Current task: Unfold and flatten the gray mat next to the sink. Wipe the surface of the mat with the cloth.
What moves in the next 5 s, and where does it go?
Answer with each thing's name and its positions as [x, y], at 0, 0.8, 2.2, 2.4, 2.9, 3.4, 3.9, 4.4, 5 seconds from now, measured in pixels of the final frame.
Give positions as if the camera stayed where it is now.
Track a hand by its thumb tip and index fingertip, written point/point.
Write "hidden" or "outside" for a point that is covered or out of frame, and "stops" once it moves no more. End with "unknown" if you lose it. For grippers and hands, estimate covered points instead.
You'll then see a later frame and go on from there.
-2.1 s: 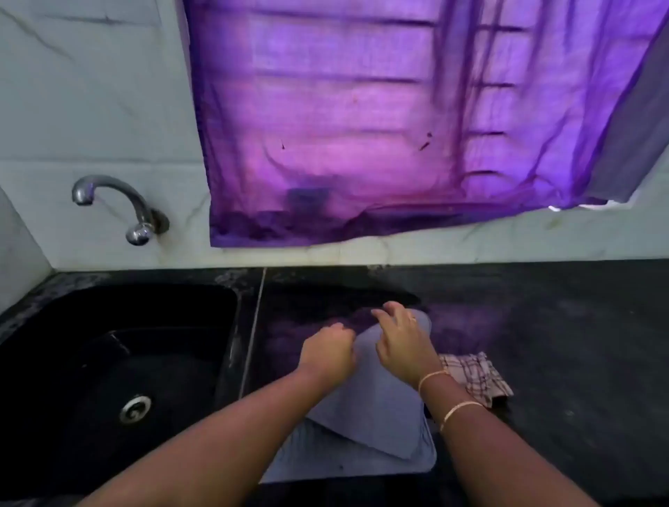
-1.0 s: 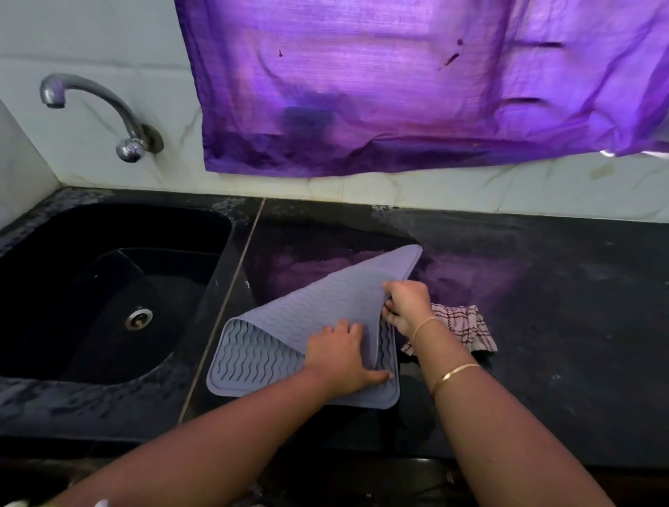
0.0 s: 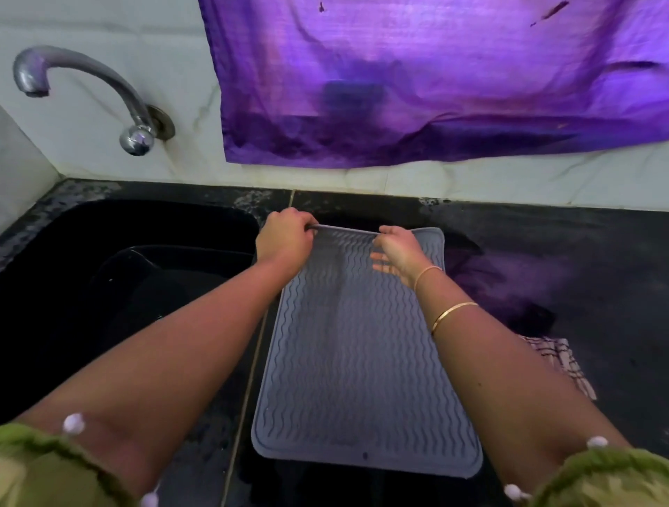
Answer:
pink checkered cloth: [556, 361] [556, 361] [389, 271] [373, 253] [316, 232] [315, 235] [367, 228] [353, 226] [314, 247]
left hand: [308, 222]/[316, 220] [361, 315]/[362, 303] [280, 279]/[282, 254] [292, 279]/[297, 237] [298, 290]/[297, 260] [298, 287]/[297, 243] [296, 286]/[296, 234] [299, 281]/[301, 233] [292, 273]/[308, 221]
right hand: [375, 244]/[378, 229] [469, 303]/[482, 293] [419, 246]/[389, 247] [377, 241]/[383, 235] [300, 257]/[293, 234] [310, 261]/[297, 244] [368, 246]/[361, 228] [348, 248]/[345, 230] [306, 279]/[293, 258]

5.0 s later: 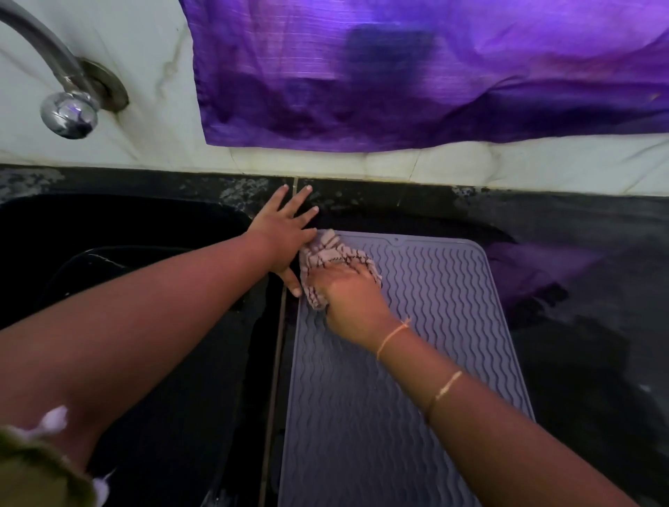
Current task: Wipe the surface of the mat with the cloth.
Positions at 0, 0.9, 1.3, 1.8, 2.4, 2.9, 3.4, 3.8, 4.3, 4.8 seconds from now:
pink checkered cloth: [334, 264] [320, 295] [327, 250] [325, 306] [317, 347] [335, 320] [319, 424] [332, 398] [308, 464] [320, 497]
left hand: [305, 294]/[320, 222] [301, 287]/[314, 220] [303, 284]/[306, 221] [306, 279]/[325, 225] [306, 297]/[309, 251] [298, 318]/[310, 308] [294, 335]/[312, 305] [309, 354]/[317, 324] [308, 377]/[312, 327] [306, 410]/[310, 326]
right hand: [325, 305]/[305, 276] [326, 321]/[301, 299] [320, 284]/[308, 264] [335, 321]/[314, 294] [321, 366]/[305, 339] [335, 330]/[323, 304] [335, 444]/[304, 423] [332, 400]/[317, 380] [311, 477]/[308, 477] [316, 484]/[316, 476]

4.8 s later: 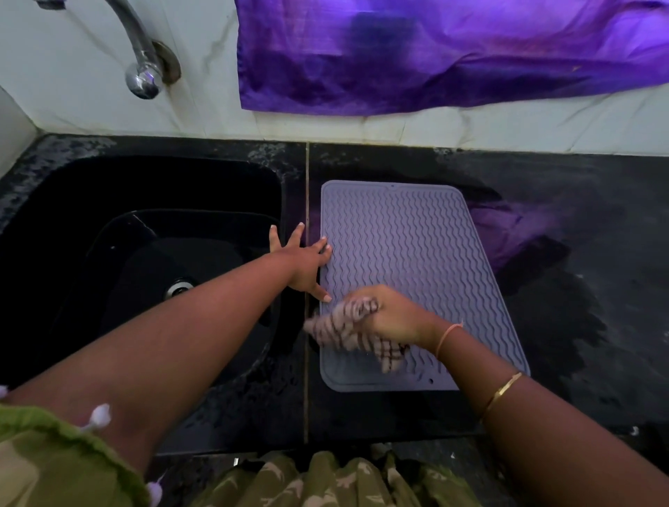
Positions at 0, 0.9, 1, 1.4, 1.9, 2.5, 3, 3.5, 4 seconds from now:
pink checkered cloth: [350, 329] [350, 357] [351, 362] [367, 281] [348, 331] [388, 346] [404, 212] [350, 193] [352, 225]
left hand: [331, 295]/[330, 242] [328, 299]/[329, 244] [328, 299]/[328, 243] [328, 300]/[329, 245] [329, 297]/[329, 244] [329, 299]/[327, 244] [327, 276]/[328, 211] [324, 263]/[326, 203] [317, 245]/[329, 206]
right hand: [348, 319]/[346, 319] [350, 368]/[342, 364] [350, 375]/[338, 370] [358, 277]/[349, 272] [364, 338]/[340, 338] [397, 347]/[379, 348] [402, 211]/[396, 192] [351, 197]/[338, 182] [358, 240]/[336, 223]

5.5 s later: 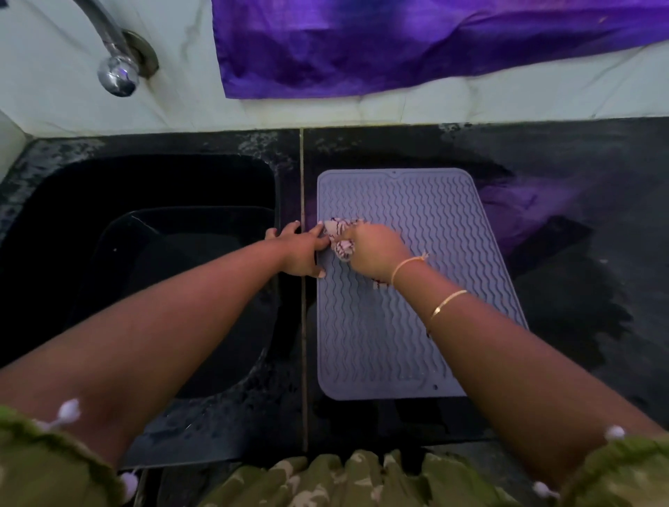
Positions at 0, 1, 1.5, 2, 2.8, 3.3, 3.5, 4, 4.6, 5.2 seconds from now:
pink checkered cloth: [343, 240] [345, 279] [350, 335] [348, 306] [364, 383] [354, 365] [362, 379] [419, 304] [419, 219] [361, 175]
left hand: [325, 272]/[329, 234] [330, 292]/[332, 256] [333, 291]/[332, 252] [331, 317]/[335, 274] [335, 315]/[332, 274] [327, 340]/[332, 278] [328, 340]/[331, 278] [332, 341]/[329, 279] [326, 268]/[330, 207] [343, 265]/[340, 188]
right hand: [347, 256]/[332, 241] [349, 289]/[345, 278] [361, 328]/[356, 336] [350, 301]/[358, 312] [377, 381]/[380, 396] [370, 360]/[351, 358] [382, 371]/[361, 374] [439, 304]/[423, 295] [422, 219]/[417, 201] [363, 199]/[352, 176]

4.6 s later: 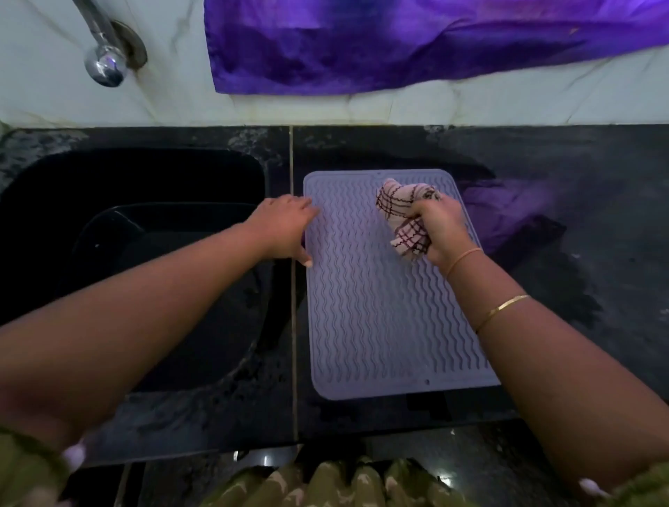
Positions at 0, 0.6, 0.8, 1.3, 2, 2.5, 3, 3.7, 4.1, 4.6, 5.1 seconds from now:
pink checkered cloth: [406, 214] [349, 173] [348, 176] [359, 212] [361, 236] [351, 214] [361, 278] [357, 251] [356, 290] [392, 336] [355, 319]
left hand: [316, 262]/[319, 202] [332, 259]/[329, 184] [334, 259]/[329, 184] [335, 259]/[330, 183] [337, 257]/[331, 182] [331, 280]/[328, 208] [332, 280]/[326, 206] [333, 319]/[335, 237] [333, 319]/[333, 234] [335, 319]/[331, 244] [332, 359]/[337, 269]
right hand: [409, 214]/[403, 197] [352, 196]/[341, 173] [354, 200]/[339, 180] [374, 222]/[353, 202] [375, 264]/[353, 243] [363, 224]/[346, 213] [393, 291]/[359, 286] [365, 272]/[357, 241] [361, 300]/[369, 296] [392, 326]/[401, 333] [363, 340]/[347, 304]

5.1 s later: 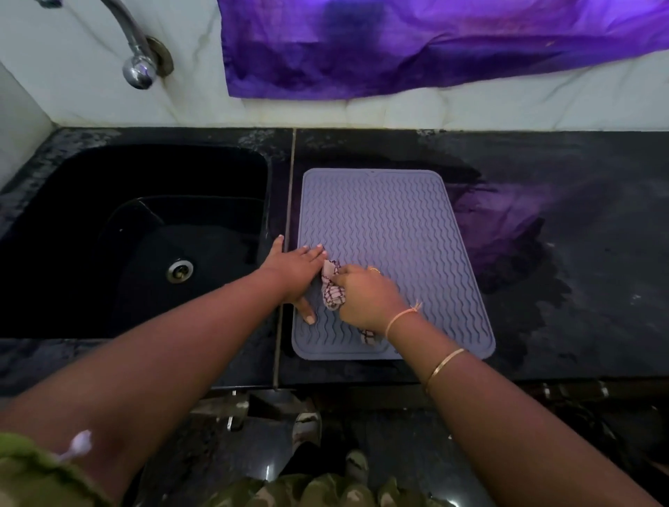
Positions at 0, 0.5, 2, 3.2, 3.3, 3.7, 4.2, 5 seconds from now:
pink checkered cloth: [336, 287] [357, 339] [401, 224] [357, 175] [354, 178] [360, 226] [354, 211] [364, 296]
left hand: [313, 323]/[324, 247] [317, 322]/[324, 244] [317, 283]/[317, 248] [315, 222]/[331, 185] [314, 221]/[331, 186] [314, 222]/[331, 191] [318, 273]/[334, 210] [321, 274]/[336, 208]
right hand: [341, 305]/[330, 276] [364, 343]/[370, 347] [402, 224]/[394, 215] [361, 188]/[357, 173] [355, 194]/[350, 180] [369, 245]/[350, 227] [361, 220]/[349, 203] [369, 303]/[358, 302]

